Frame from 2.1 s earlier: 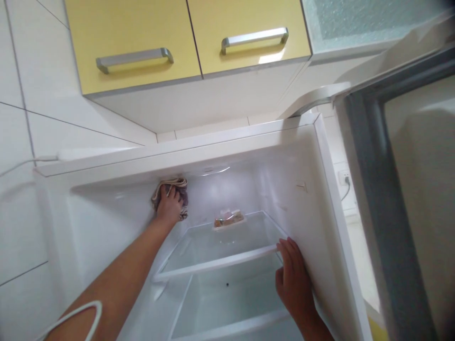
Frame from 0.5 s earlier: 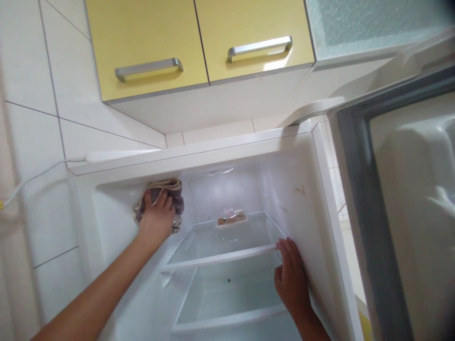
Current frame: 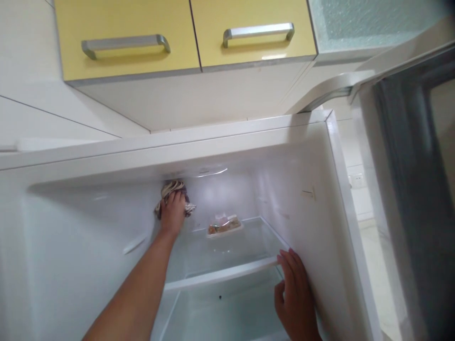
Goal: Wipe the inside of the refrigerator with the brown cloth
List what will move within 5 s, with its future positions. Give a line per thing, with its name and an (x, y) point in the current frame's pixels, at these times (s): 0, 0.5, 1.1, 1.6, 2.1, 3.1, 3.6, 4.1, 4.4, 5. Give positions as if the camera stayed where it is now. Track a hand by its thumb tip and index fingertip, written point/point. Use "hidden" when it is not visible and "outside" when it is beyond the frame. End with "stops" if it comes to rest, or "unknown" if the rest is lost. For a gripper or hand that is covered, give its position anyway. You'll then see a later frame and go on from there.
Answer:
brown patterned cloth: (174, 197) (233, 180) (190, 207) hidden hidden hidden (257, 213) (293, 215) (290, 219) (267, 206)
left hand: (181, 207)/(186, 194) (245, 193)/(241, 175) (196, 217)/(200, 203) unknown
right hand: (285, 282)/(278, 257) (284, 280)/(278, 257) (285, 279)/(278, 256) (286, 282)/(277, 256) (286, 280)/(277, 256) (288, 282)/(276, 256) (293, 300)/(277, 264) (281, 274)/(260, 232) (283, 235)/(267, 214) (255, 223)/(253, 215)

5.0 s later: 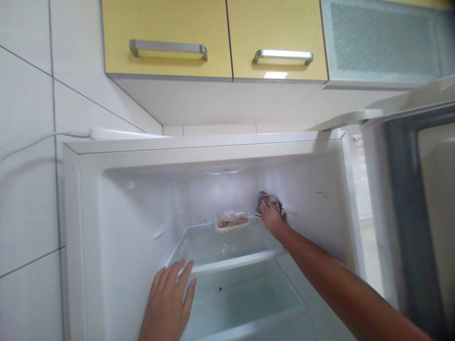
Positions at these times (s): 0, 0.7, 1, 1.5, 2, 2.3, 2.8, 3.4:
brown patterned cloth: (271, 206) (276, 210) (295, 212) (279, 181) (264, 189) (268, 203) (256, 192) (281, 171)
left hand: (192, 282)/(194, 266) (191, 281)/(193, 265) (190, 280)/(192, 264) (189, 280)/(193, 265) (183, 288)/(193, 266) (182, 288)/(193, 266) stops
right hand: (259, 220)/(257, 213) (258, 223)/(256, 218) (274, 226)/(271, 217) (266, 193)/(263, 185) (255, 197)/(253, 197) (257, 208)/(253, 211) (264, 182)/(253, 182) (297, 155)/(288, 142)

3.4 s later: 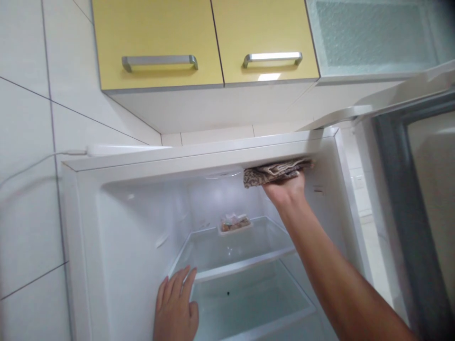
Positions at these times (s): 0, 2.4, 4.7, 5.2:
brown patterned cloth: (277, 172) (188, 192) hidden (198, 185)
left hand: (184, 298)/(197, 271) (194, 304)/(197, 274) unknown
right hand: (292, 154)/(281, 143) (199, 181)/(192, 181) (284, 278)/(271, 253) (277, 278)/(273, 251)

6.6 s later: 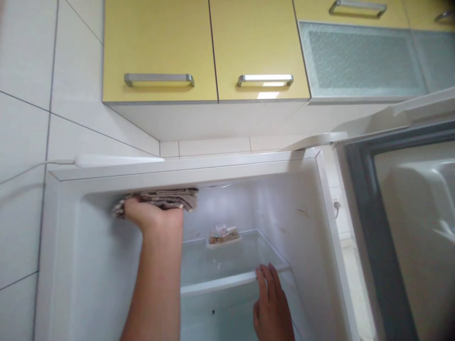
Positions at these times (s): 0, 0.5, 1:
brown patterned cloth: (156, 201) (182, 198) (200, 194)
left hand: (133, 185)/(141, 168) (168, 186)/(176, 179) (187, 187)/(196, 178)

